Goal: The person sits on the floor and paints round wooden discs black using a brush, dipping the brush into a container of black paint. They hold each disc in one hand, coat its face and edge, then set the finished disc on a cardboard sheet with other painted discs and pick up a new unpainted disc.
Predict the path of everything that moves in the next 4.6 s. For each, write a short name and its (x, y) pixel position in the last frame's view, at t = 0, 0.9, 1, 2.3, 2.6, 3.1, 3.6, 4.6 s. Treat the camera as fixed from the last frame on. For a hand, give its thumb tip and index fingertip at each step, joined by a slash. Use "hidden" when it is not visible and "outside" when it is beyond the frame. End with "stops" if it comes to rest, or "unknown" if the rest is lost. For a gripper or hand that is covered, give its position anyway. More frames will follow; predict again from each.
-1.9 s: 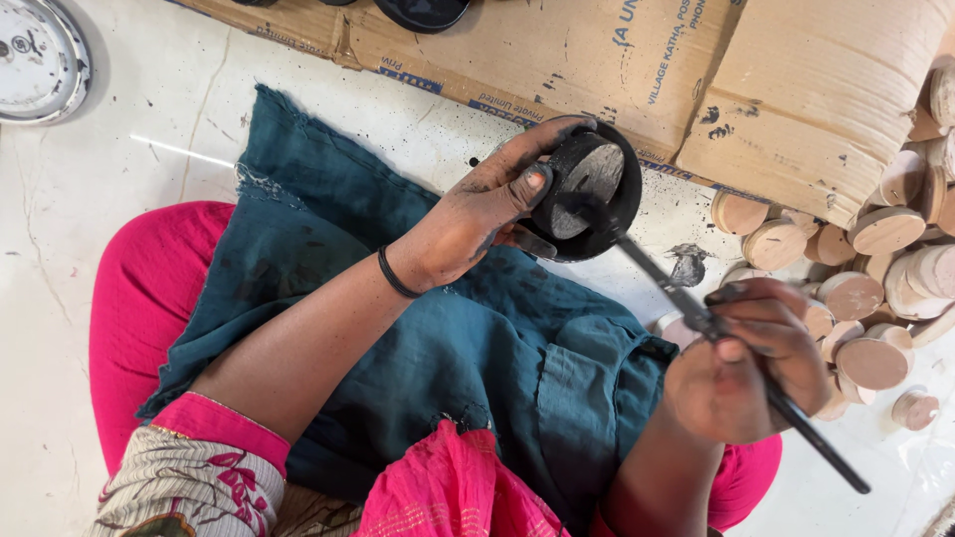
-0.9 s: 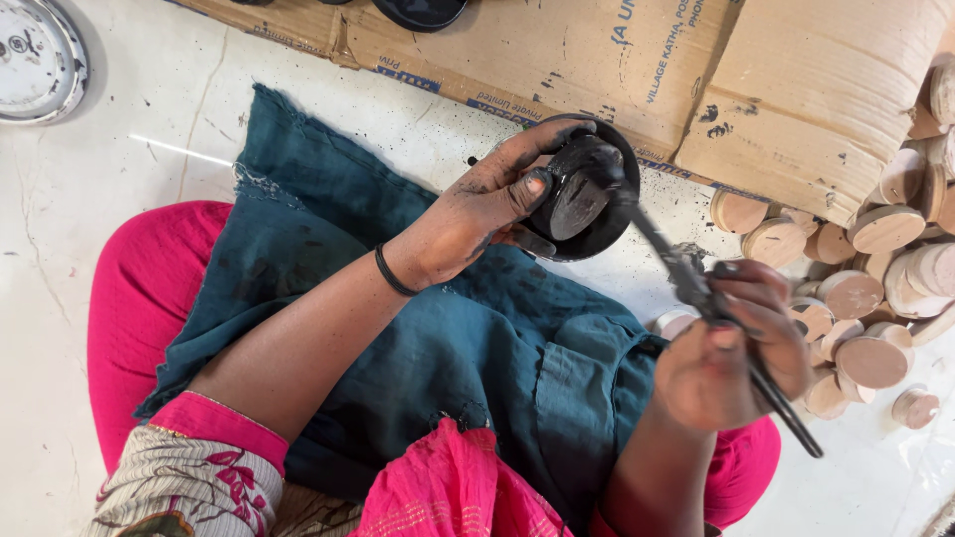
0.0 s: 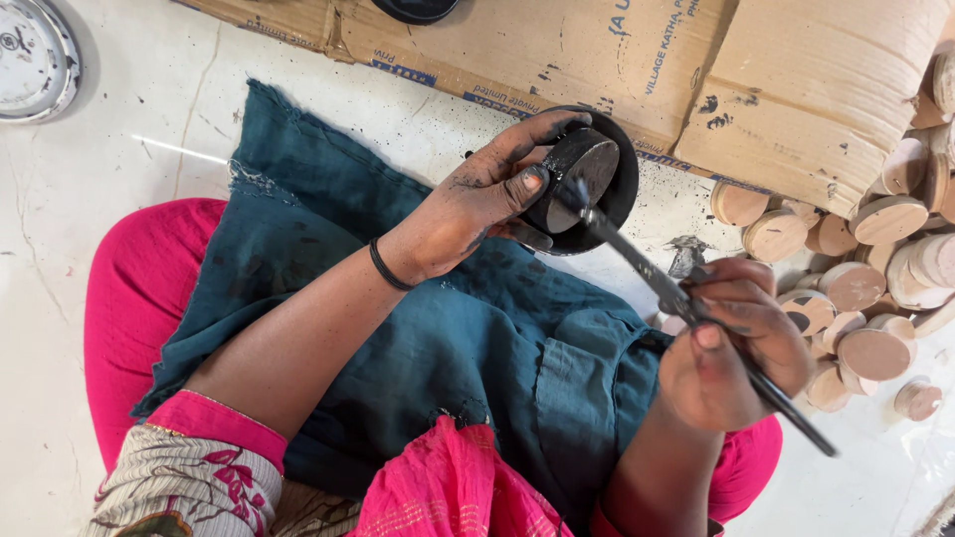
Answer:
black paintbrush: (694, 312) (734, 306) (750, 304) (727, 348) (734, 370) (707, 318) (717, 350) (709, 347)
black-painted wooden disc: (577, 180) (574, 195) (576, 197) (578, 203) (580, 192) (581, 190) (571, 164) (572, 151)
left hand: (545, 180)/(572, 118) (540, 218)/(570, 119) (541, 224)/(572, 117) (573, 256)/(590, 126) (586, 244)/(581, 119) (580, 245)/(587, 127) (577, 226)/(564, 114) (557, 194)/(534, 90)
right hand: (710, 334)/(714, 313) (763, 330)/(754, 319) (778, 340)/(760, 332) (734, 366)/(747, 344) (729, 365)/(744, 349) (710, 344)/(724, 312) (710, 357)/(733, 334) (716, 371)/(730, 352)

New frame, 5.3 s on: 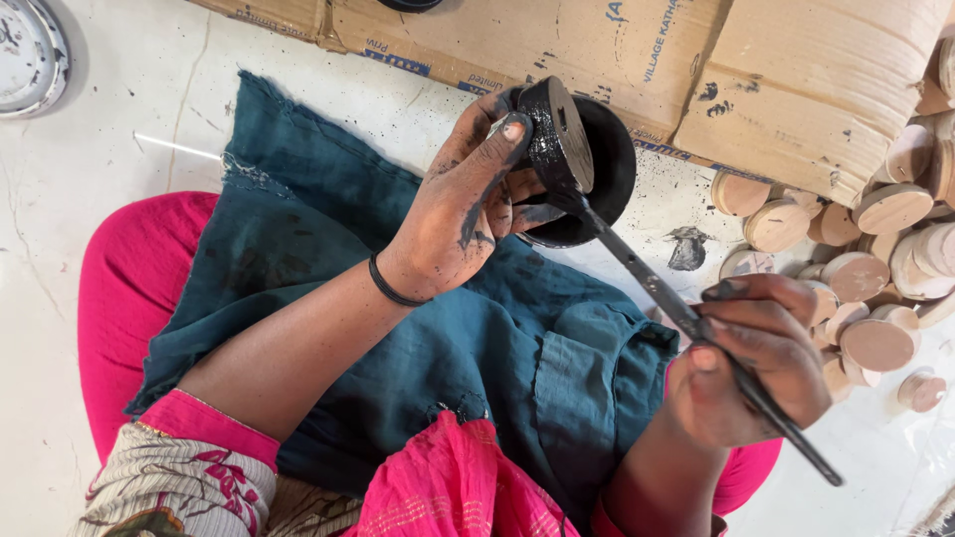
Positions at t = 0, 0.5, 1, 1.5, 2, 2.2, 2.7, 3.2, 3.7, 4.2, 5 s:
black paintbrush: (695, 328) (715, 323) (676, 333) (769, 302) (731, 306) (748, 338) (671, 317) (734, 284) (715, 268) (685, 264) (584, 234)
black-painted wooden disc: (557, 139) (566, 144) (564, 152) (577, 195) (570, 188) (566, 189) (567, 192) (569, 189) (560, 191) (526, 166) outside
left hand: (503, 133)/(527, 97) (503, 117)/(544, 94) (495, 126)/(546, 100) (551, 247)/(550, 87) (547, 245)/(581, 172) (542, 242)/(584, 196) (551, 247)/(605, 178) (551, 241)/(612, 183) (537, 242)/(586, 201) (527, 219)/(526, 176) outside
right hand: (694, 346)/(715, 327) (727, 342)/(729, 323) (684, 359)/(697, 334) (806, 331)/(809, 320) (746, 332)/(759, 310) (759, 395)/(747, 349) (659, 307)/(672, 307) (729, 291)/(737, 286) (721, 277)/(730, 262) (680, 253)/(672, 255) (561, 217)/(570, 211)

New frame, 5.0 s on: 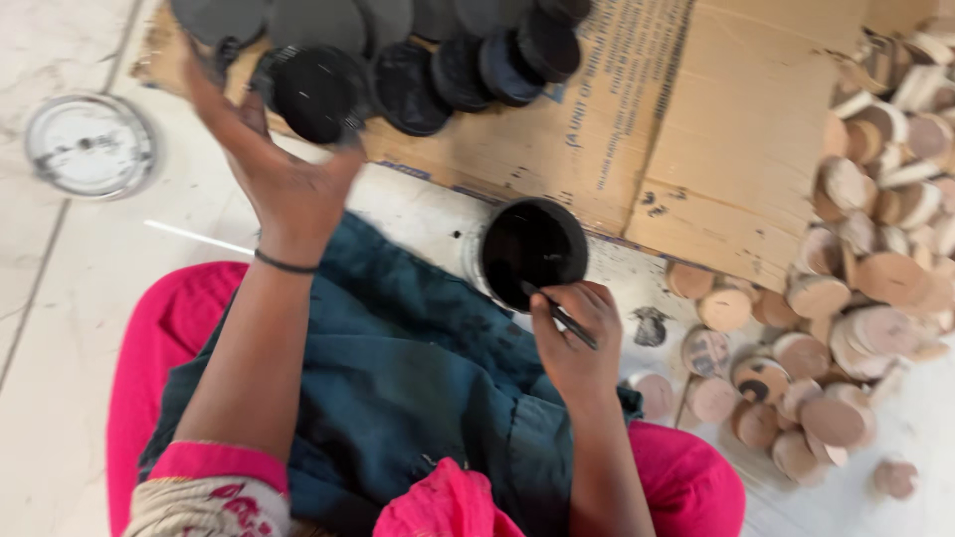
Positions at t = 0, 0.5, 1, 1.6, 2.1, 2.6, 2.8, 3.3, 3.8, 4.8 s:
black paintbrush: (558, 313) (563, 309) (550, 311) (537, 310) (521, 308) (524, 286) (521, 288) (516, 293) (580, 294) (654, 297)
black-painted wooden disc: (318, 94) (218, 84) (235, 76) (242, 79) stops
pale wooden disc: (706, 352) (706, 352) (706, 352) (706, 352) (617, 323) (800, 358) (571, 212) (494, 211) (486, 205) (511, 228)
left hand: (357, 112)/(181, 31) (207, 26)/(26, 55) outside (691, 333)/(709, 338) (687, 364)/(694, 358) (753, 404)/(842, 319) (565, 261)/(582, 163) (466, 162)/(509, 162) (449, 160)/(501, 158) (481, 178)/(528, 182)
right hand: (538, 298)/(546, 293) (544, 295)/(550, 293) (532, 295)/(538, 293) (462, 252)/(482, 232) (499, 213)/(516, 211) (475, 220)/(489, 225) (488, 221)/(498, 216) (488, 269)/(494, 269) (556, 279)/(559, 262) (688, 314)/(676, 292)

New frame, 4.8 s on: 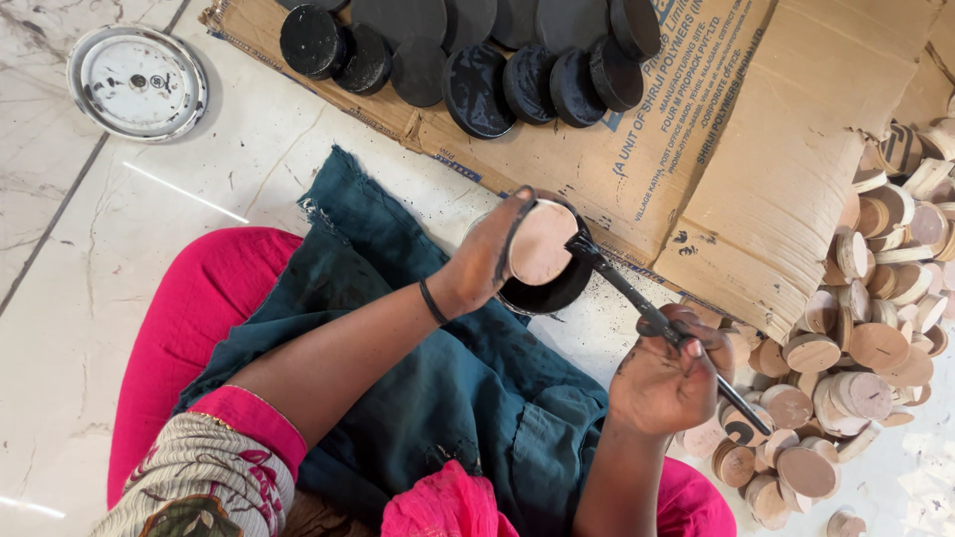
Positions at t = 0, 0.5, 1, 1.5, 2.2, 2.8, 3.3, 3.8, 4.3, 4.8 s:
black paintbrush: (668, 331) (635, 337) (654, 333) (652, 337) (628, 336) (644, 348) (659, 355) (662, 337) (606, 322) (668, 335)
right hand: (699, 353)/(690, 330) (651, 349)/(642, 340) (660, 339)/(654, 325) (670, 344)/(668, 328) (630, 351)/(632, 331) (644, 350)/(647, 337) (672, 365)/(673, 353) (678, 353)/(677, 340) (612, 346)/(625, 328) (679, 345)/(684, 335)

